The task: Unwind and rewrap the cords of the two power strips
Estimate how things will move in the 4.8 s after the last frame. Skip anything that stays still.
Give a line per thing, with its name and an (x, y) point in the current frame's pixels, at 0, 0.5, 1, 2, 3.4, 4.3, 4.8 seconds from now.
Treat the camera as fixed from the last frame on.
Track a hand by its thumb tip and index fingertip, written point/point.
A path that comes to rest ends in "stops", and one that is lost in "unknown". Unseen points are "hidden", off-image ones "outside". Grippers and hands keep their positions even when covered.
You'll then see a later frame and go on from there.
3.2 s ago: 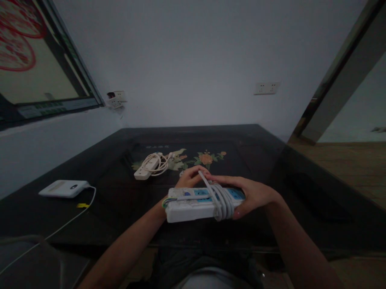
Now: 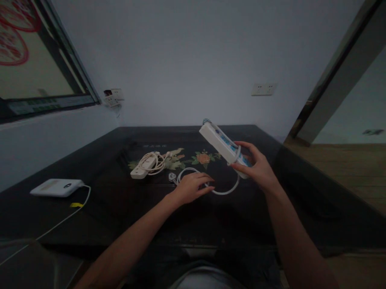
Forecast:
white power strip with blue sockets and cord: (226, 149) (186, 194) (205, 200) (206, 156) (167, 144) (183, 156) (184, 156)
right hand: (230, 164)/(234, 143) (210, 218)/(193, 179) (229, 217)/(206, 169) (210, 170)/(215, 153) (197, 176)/(195, 163) (265, 144)/(266, 144) (217, 164)/(208, 163)

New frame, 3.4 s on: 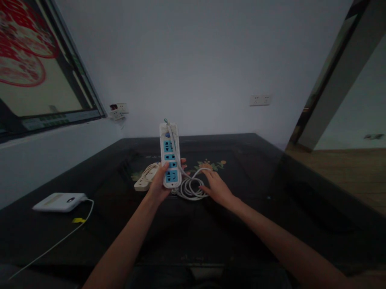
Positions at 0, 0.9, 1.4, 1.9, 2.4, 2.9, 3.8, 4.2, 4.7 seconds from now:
white power strip with blue sockets and cord: (171, 156) (186, 167) (187, 167) (181, 167) (187, 168) (183, 166) (174, 161) (189, 175) (188, 181)
left hand: (172, 162)/(177, 156) (183, 172)/(192, 169) (188, 171)/(189, 167) (174, 166)/(185, 163) (187, 170)/(189, 167) (180, 166)/(186, 164) (170, 162)/(181, 159) (189, 176)/(191, 173) (187, 181)/(189, 180)
right hand: (200, 187)/(198, 173) (266, 153)/(267, 153) (220, 175)/(211, 174) (203, 196)/(199, 194) (211, 186)/(208, 184) (222, 178)/(222, 180) (239, 171)/(246, 180) (235, 173)/(235, 179) (223, 175)/(220, 169)

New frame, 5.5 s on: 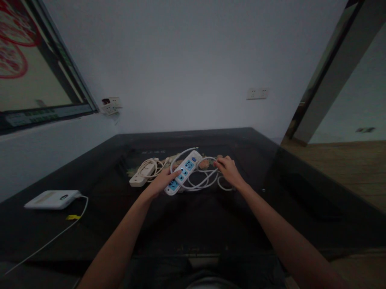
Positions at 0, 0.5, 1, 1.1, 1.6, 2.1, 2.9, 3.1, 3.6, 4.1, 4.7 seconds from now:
white power strip with blue sockets and cord: (184, 173) (193, 183) (198, 189) (202, 192) (199, 174) (184, 162) (183, 162) (185, 165) (196, 173) (201, 176) (199, 173)
left hand: (183, 172)/(184, 169) (188, 185)/(195, 176) (189, 191)/(199, 181) (192, 194)/(202, 185) (189, 178)/(189, 158) (179, 164)/(175, 152) (179, 163)/(175, 152) (180, 165)/(177, 153) (189, 176)/(188, 157) (195, 181)/(195, 162) (193, 179)/(191, 161)
right hand: (214, 163)/(214, 168) (218, 160)/(218, 168) (212, 172)/(210, 175) (210, 174)/(206, 176) (206, 174)/(202, 171) (222, 185)/(216, 176) (213, 170)/(215, 170) (220, 160)/(221, 160) (224, 156)/(229, 159) (224, 154)/(225, 157) (214, 163)/(211, 154)

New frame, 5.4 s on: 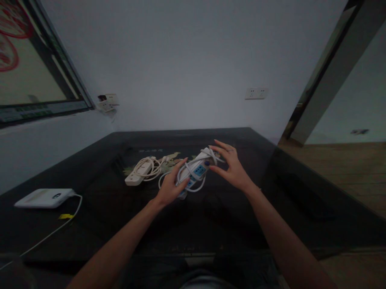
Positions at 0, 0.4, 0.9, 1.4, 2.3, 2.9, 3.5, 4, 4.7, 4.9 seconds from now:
white power strip with blue sockets and cord: (196, 172) (197, 174) (194, 171) (192, 170) (171, 155) (170, 155) (177, 166) (184, 169) (181, 162) (182, 162)
left hand: (189, 180)/(186, 160) (189, 181)/(187, 162) (188, 176)/(183, 158) (187, 174)/(182, 156) (163, 159)/(163, 145) (163, 161)/(162, 144) (172, 165)/(173, 158) (178, 168)/(179, 158) (174, 164)/(173, 151) (174, 165)/(173, 151)
right hand: (210, 166)/(210, 150) (210, 172)/(214, 152) (205, 168)/(209, 152) (204, 175)/(192, 162) (194, 191)/(184, 185) (211, 183)/(212, 178) (351, 159)/(335, 164) (348, 146)/(323, 162) (201, 179)/(204, 170) (204, 174)/(205, 172)

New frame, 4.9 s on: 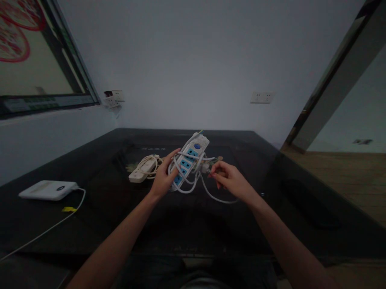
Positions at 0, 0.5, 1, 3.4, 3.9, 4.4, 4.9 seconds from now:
white power strip with blue sockets and cord: (189, 161) (196, 164) (187, 158) (180, 162) (195, 182) (196, 182) (195, 188)
left hand: (181, 164)/(180, 150) (183, 173)/(183, 155) (177, 163)/(175, 147) (176, 162)/(173, 150) (193, 175)/(191, 172) (192, 172)/(190, 175) (190, 174)/(188, 180)
right hand: (210, 175)/(211, 173) (195, 180)/(194, 177) (217, 171)/(215, 174) unknown

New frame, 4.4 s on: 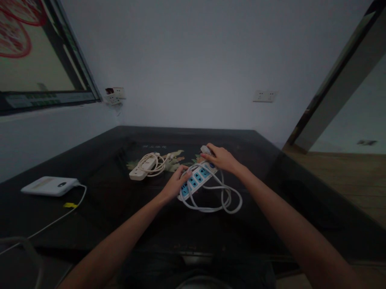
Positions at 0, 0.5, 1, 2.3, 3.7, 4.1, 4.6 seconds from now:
left hand: (192, 171)/(191, 173) (191, 172)/(188, 178) (196, 162)/(192, 170) (195, 172)/(196, 162) (189, 176)/(192, 162) (194, 171)/(193, 166) (193, 174)/(192, 169)
right hand: (201, 155)/(206, 155) (197, 164)/(201, 159) (204, 172)/(204, 161) (210, 176)/(208, 162) (199, 172)/(195, 168) (195, 171)/(192, 168) (210, 162)/(210, 155)

